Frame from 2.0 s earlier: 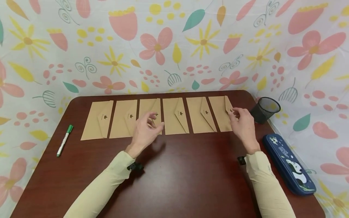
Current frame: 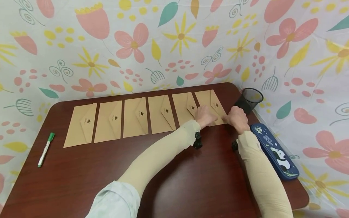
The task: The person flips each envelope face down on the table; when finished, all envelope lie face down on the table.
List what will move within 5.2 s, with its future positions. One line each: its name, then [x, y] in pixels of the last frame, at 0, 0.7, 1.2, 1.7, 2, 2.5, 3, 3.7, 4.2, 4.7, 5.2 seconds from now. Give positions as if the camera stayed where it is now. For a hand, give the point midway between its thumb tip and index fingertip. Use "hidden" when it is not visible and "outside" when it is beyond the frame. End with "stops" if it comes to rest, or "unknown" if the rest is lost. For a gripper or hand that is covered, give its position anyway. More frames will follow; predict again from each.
brown paper envelope: [211, 107] [212, 107] [214, 107] [217, 106] [217, 105] [215, 105] [216, 103] [219, 100] [219, 98] [215, 97] [213, 99]
left hand: [218, 119] [223, 120] [221, 118] [220, 117] [220, 117] [219, 114] [220, 115] [225, 116] [231, 107] [230, 105] [222, 110]
right hand: [233, 119] [234, 120] [238, 118] [241, 116] [241, 116] [236, 113] [234, 111] [236, 106] [234, 106] [226, 109] [220, 112]

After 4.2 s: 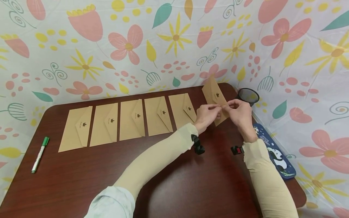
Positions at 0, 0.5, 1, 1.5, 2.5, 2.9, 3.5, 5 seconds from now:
brown paper envelope: [215, 99] [211, 97] [209, 100] [211, 103] [211, 108] stops
left hand: [228, 107] [226, 106] [219, 110] [215, 112] [214, 121] [215, 124] [214, 120] [182, 124]
right hand: [230, 106] [222, 109] [217, 113] [225, 111] [227, 115] [228, 117] [229, 116] [205, 123]

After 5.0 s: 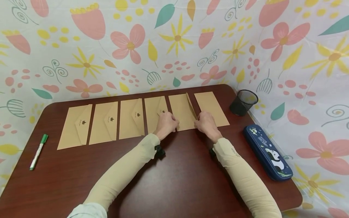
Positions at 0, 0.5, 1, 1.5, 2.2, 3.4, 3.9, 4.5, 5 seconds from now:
brown paper envelope: [183, 111] [185, 110] [187, 108] [185, 106] [187, 106] [186, 100] [182, 99] [184, 100] [186, 105]
left hand: [182, 124] [182, 123] [189, 117] [187, 115] [191, 118] [200, 110] [197, 114] [193, 112] [191, 117]
right hand: [204, 123] [209, 121] [209, 122] [204, 118] [204, 115] [198, 112] [191, 116] [200, 111] [201, 112]

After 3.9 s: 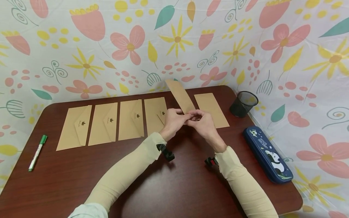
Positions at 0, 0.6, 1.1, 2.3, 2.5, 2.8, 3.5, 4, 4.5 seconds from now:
brown paper envelope: [182, 101] [184, 101] [186, 106] [186, 113] stops
left hand: [197, 115] [192, 114] [191, 118] [187, 123] [187, 124] [184, 121] [162, 118] [156, 120] [155, 121]
right hand: [191, 117] [200, 113] [201, 114] [202, 122] [202, 122] [197, 119] [172, 127] [175, 128] [180, 124]

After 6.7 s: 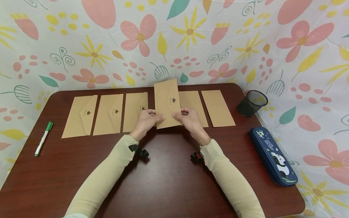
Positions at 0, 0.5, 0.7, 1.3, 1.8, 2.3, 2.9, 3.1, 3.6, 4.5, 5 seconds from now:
brown paper envelope: [167, 104] [167, 101] [168, 101] [160, 99] [163, 98] [164, 101] [165, 110] stops
left hand: [167, 114] [174, 111] [175, 109] [172, 114] [169, 112] [166, 115] [162, 121] [161, 122] [163, 123] [147, 110] [138, 114]
right hand: [180, 114] [178, 112] [175, 112] [167, 118] [175, 112] [179, 112] [180, 116] [180, 120] [181, 123] [157, 121] [150, 125]

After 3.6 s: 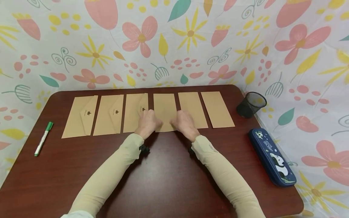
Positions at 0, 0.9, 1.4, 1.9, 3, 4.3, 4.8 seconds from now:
brown paper envelope: [136, 113] [136, 113] [136, 113] [135, 113] [136, 109] [137, 105] [137, 106]
left hand: [163, 123] [148, 110] [138, 115] [132, 118] [134, 115] [137, 115] [136, 117]
right hand: [181, 123] [157, 122] [150, 125] [155, 124] [158, 120] [153, 119] [152, 120]

